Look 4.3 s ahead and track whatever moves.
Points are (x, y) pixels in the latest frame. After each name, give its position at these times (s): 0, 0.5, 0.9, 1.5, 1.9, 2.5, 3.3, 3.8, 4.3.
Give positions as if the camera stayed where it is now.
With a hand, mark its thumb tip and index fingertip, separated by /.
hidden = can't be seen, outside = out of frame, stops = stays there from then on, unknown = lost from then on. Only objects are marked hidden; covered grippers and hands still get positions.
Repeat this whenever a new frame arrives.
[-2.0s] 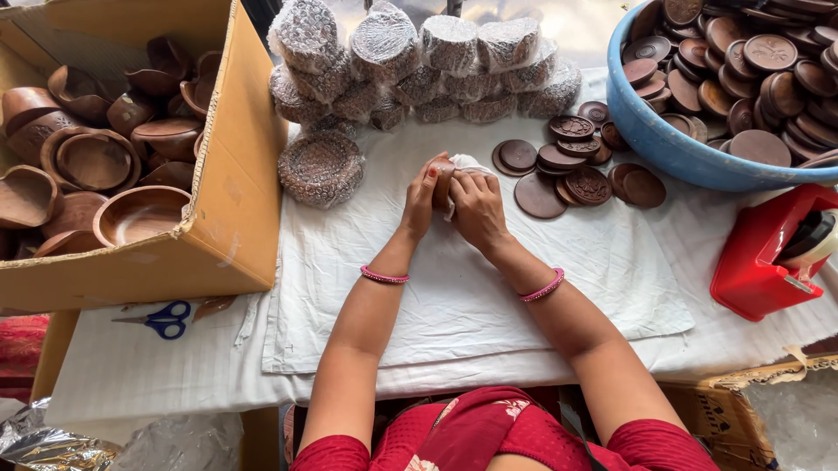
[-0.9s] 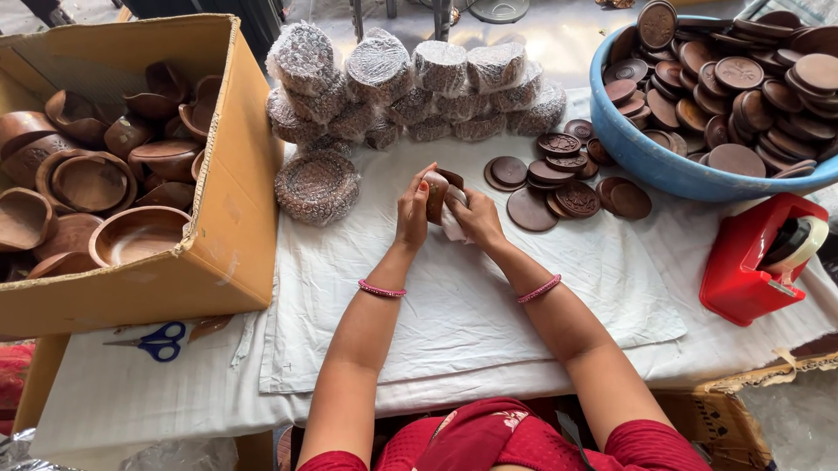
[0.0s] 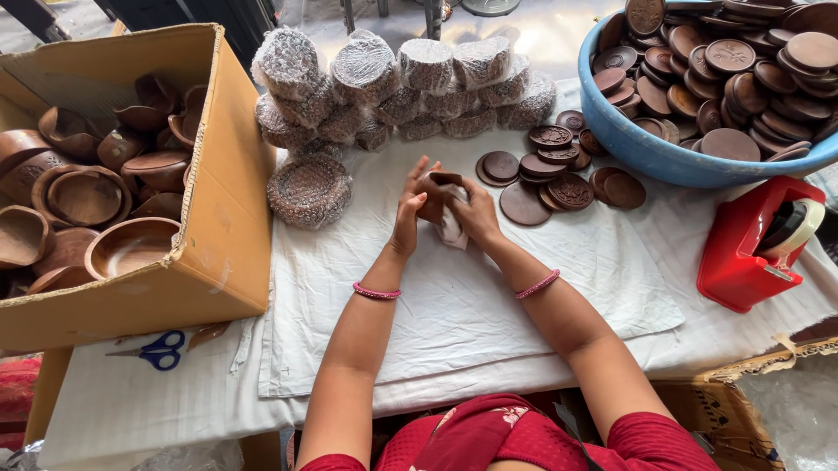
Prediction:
wooden coaster holder: (437, 195) (444, 195) (443, 208) (442, 204) (448, 213) (436, 190) (432, 210) (446, 201) (432, 195)
white wiping cloth: (452, 220) (456, 226) (453, 191) (453, 204) (461, 188) (455, 188) (445, 182) (462, 232) (459, 184)
left hand: (419, 191)/(425, 159) (424, 190)/(442, 168) (430, 191)/(444, 174) (426, 189)/(436, 169) (445, 196)/(448, 173) (432, 200)/(420, 164) (404, 184)/(430, 169) (457, 208)/(439, 167) (416, 186)/(427, 165)
right hand: (446, 196)/(445, 177) (452, 191)/(461, 185) (458, 195)/(458, 170) (445, 207)/(451, 178) (454, 195)/(467, 159) (448, 200)/(453, 181) (436, 206)/(426, 199) (446, 207)/(440, 192) (427, 216)/(422, 212)

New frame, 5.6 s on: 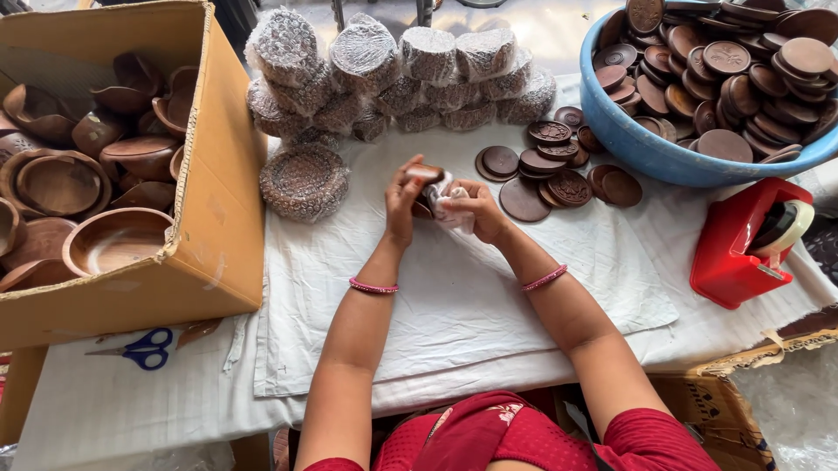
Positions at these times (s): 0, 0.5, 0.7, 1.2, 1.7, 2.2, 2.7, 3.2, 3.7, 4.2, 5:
wooden coaster holder: (427, 191) (423, 191) (433, 195) (426, 183) (416, 176) stops
white wiping cloth: (453, 209) (442, 195) (449, 218) (482, 220) (559, 204) (555, 197) (526, 187) (561, 146) (557, 154) (473, 201) (436, 189)
light brown wooden coaster: hidden hidden hidden hidden hidden (524, 196) (553, 197) stops
left hand: (421, 179)/(424, 157) (430, 187)/(425, 160) (445, 194)/(431, 161) (405, 172)/(400, 145) (393, 166)/(395, 160) (471, 198)/(474, 193) (456, 183)/(473, 187) (483, 205)/(475, 179) (475, 196)/(482, 182) (441, 173)/(456, 159) (399, 173)/(438, 154)
right hand: (447, 203)/(446, 199) (434, 200)/(430, 185) (440, 198)/(434, 195) (466, 193)/(471, 192) (548, 211)/(568, 181) (549, 190)/(563, 180) (534, 181)/(525, 173) (565, 132)/(575, 120) (541, 162)/(576, 145) (474, 209)/(485, 186) (417, 225)/(423, 181)

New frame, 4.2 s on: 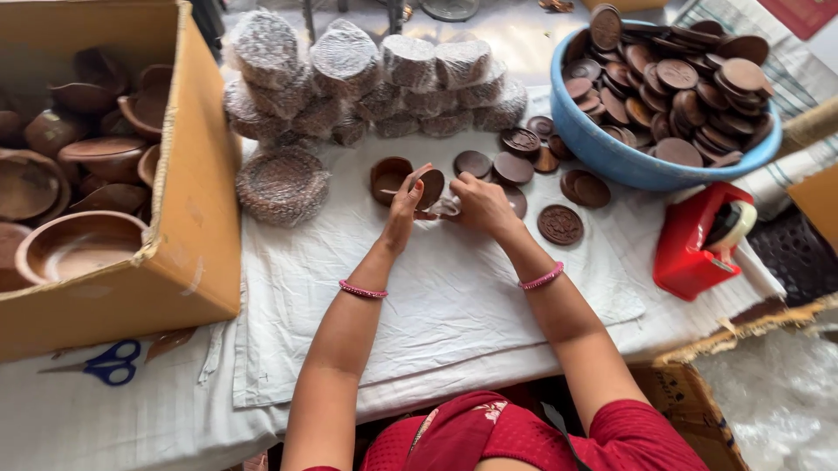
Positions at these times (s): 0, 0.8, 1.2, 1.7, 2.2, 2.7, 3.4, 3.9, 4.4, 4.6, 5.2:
white wiping cloth: (445, 208) (410, 196) (418, 185) (421, 179) (401, 220) (406, 196) (419, 188) (428, 182) (424, 178) (414, 192) (411, 186)
brown wooden coaster: (428, 190) hidden hidden (421, 204) (416, 182) (424, 184) (421, 194) (422, 200) (416, 197) (408, 184) (423, 186)
left hand: (415, 180)/(429, 166) (372, 179)/(411, 162) (383, 175)/(424, 163) (388, 176)/(430, 169) (369, 178)/(405, 160) (378, 181)/(415, 171) (392, 179)/(425, 173) (408, 187)/(428, 178) (398, 182)/(419, 176) (383, 182)/(401, 176) (398, 186)/(412, 186)
right hand: (446, 216)/(457, 193) (390, 231)/(397, 187) (416, 211)/(424, 164) (425, 188)/(423, 158) (429, 218)/(422, 203) (416, 222)/(410, 213) (425, 208)/(426, 195) (441, 193)/(434, 181) (437, 197)/(427, 177) (426, 207)/(420, 193) (419, 213)/(409, 188)

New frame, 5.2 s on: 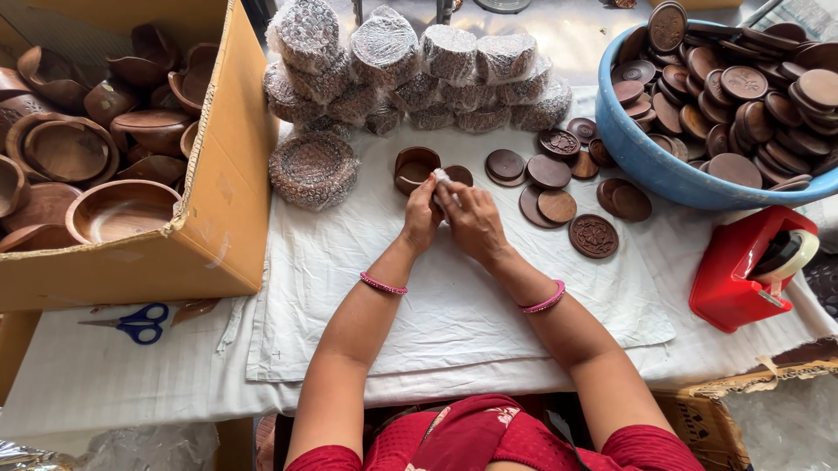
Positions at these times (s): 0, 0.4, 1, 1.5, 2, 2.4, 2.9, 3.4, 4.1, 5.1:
white wiping cloth: (441, 179) (440, 177) (448, 202) (447, 185) (442, 189) (438, 195) (441, 196) (451, 184) (458, 185) (446, 196)
brown wooden coaster: (454, 181) (453, 180) (459, 182) (443, 175) (455, 180) (459, 184) (455, 183) (456, 185) (449, 199) (459, 186)
left hand: (429, 179)/(443, 180) (426, 174)/(444, 176) (436, 175)/(455, 180) (419, 168)/(441, 170) (428, 175)/(451, 168) (425, 171)/(455, 163) (435, 178)/(452, 168) (439, 181)/(459, 171) (442, 182)/(460, 182) (439, 182)/(458, 176)
right hand: (447, 207)/(439, 182) (449, 200)/(442, 174) (460, 205)/(456, 195) (451, 204)/(448, 191) (446, 206)/(442, 196) (446, 211)/(434, 199) (441, 214)/(434, 202) (452, 197)/(451, 185) (461, 195)/(459, 180) (445, 213)/(443, 201)

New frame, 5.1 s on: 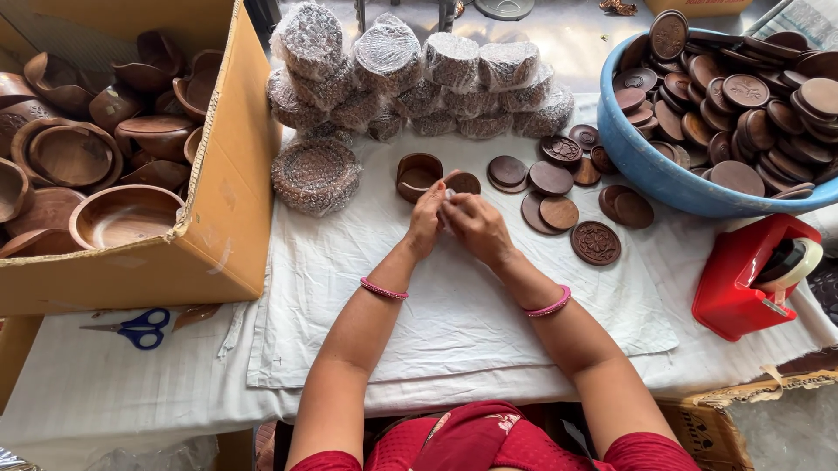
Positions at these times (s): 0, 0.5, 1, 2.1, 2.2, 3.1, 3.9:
white wiping cloth: (448, 198) (442, 203) (445, 204) (472, 194) (461, 193) (467, 194) (456, 197)
right hand: (446, 214)/(445, 202) (445, 221)/(439, 212) (449, 216)/(446, 205) (477, 191)/(477, 182) (463, 200)/(463, 189) (467, 196)/(469, 184) (457, 210)/(455, 197)

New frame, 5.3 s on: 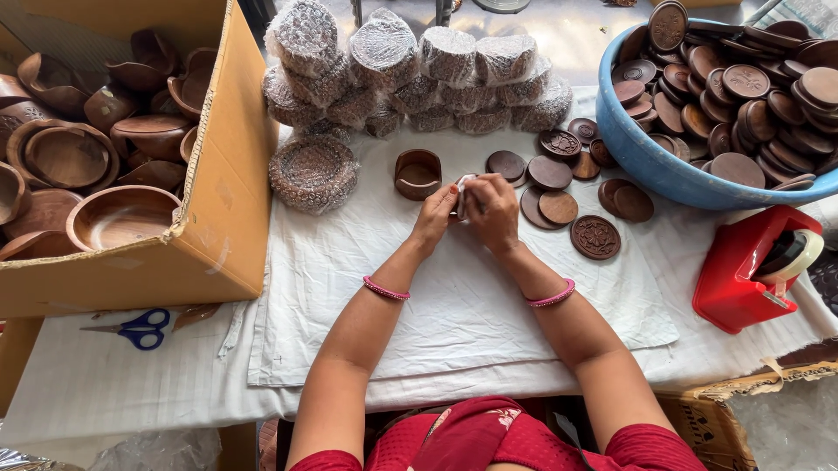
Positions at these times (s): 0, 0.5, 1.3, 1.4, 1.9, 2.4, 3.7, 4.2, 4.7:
white wiping cloth: (463, 191) (473, 193) (469, 184) (472, 183) (467, 197) (476, 190) (475, 205) stops
brown wooden coaster: (460, 200) (457, 183) (454, 190) (458, 197) (457, 196) (462, 189) (459, 192) (455, 193) (453, 199)
left hand: (454, 187)/(469, 188) (442, 182)/(457, 174) (445, 181)/(458, 176) (458, 192)/(466, 183) (454, 195)/(461, 180) (455, 197)/(462, 181) stops

